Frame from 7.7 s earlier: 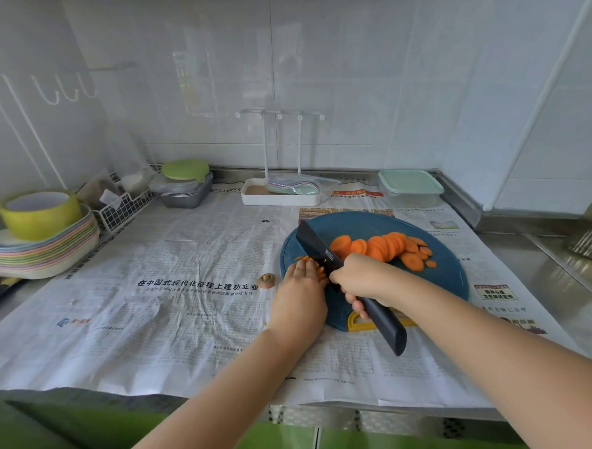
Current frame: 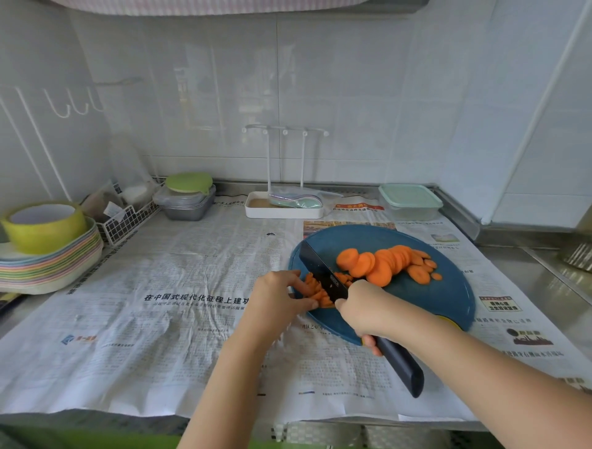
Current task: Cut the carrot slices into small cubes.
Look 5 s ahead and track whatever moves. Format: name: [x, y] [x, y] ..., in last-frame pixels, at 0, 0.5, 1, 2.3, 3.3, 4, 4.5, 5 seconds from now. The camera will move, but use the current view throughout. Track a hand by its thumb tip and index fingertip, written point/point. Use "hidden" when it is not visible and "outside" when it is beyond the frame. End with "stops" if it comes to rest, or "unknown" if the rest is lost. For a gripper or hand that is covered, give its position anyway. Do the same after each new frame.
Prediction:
black kitchen knife: hidden [360, 307] [360, 306] [347, 306] [337, 304] [349, 315] [355, 309] [349, 307]
left hand: [315, 306]/[312, 295] [321, 296]/[319, 294] [321, 295]/[317, 295] [321, 296]/[318, 299] [319, 294]/[315, 296] [320, 295]/[317, 294] [318, 292]/[318, 291] [313, 289]/[312, 287]

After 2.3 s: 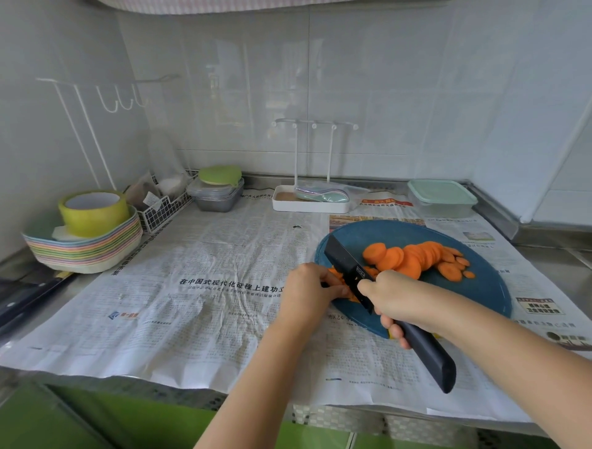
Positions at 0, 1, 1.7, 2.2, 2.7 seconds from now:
left hand: [348, 288]/[345, 290] [346, 286]/[342, 287] [347, 286]/[344, 286] [345, 284]/[345, 283] [340, 280]/[339, 278]
right hand: [363, 293]/[380, 322] [358, 296]/[358, 314] [368, 302]/[385, 328] [378, 296]/[387, 319] [370, 291]/[378, 314]

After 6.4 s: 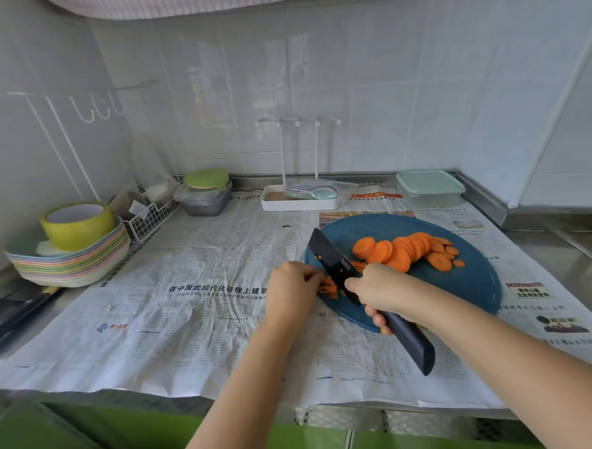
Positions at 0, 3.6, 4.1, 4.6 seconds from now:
pile of chopped carrot pieces: [335, 280] [342, 273] [344, 270] [358, 268]
left hand: [318, 273]/[326, 277] [321, 287]/[323, 282] [321, 286]/[322, 285] [315, 277]/[318, 278]

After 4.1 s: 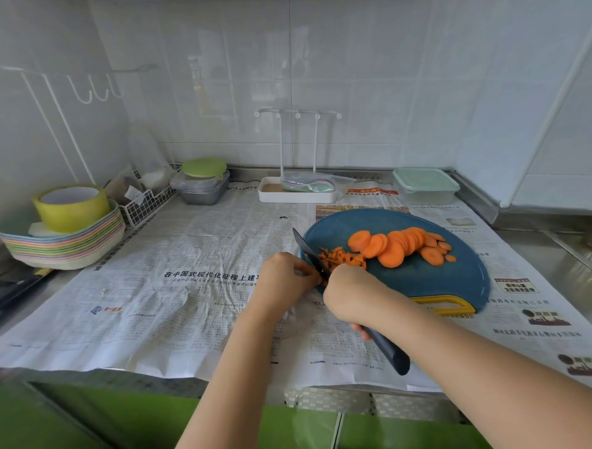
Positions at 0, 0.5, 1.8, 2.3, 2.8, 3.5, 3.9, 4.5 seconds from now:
black kitchen knife: hidden [355, 278] hidden [367, 280] [392, 252] [420, 247] [415, 230] [429, 227]
pile of chopped carrot pieces: [339, 261] [353, 259] [344, 259] [357, 258] [349, 270] stops
left hand: [316, 275]/[318, 275] [311, 266]/[314, 267] [317, 283]/[316, 281] [318, 277]/[318, 279] [318, 246]/[334, 214] [332, 264]/[352, 204] [329, 263]/[347, 215] [349, 223]/[339, 231]

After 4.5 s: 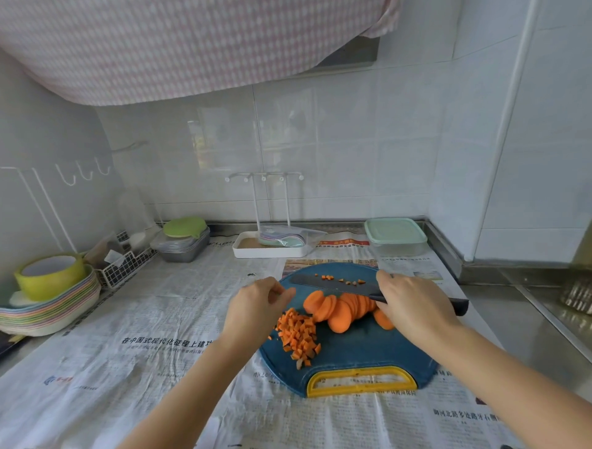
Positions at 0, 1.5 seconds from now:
black kitchen knife: [372, 290] [392, 276]
right hand: [375, 290]/[381, 284] [396, 279]/[412, 283]

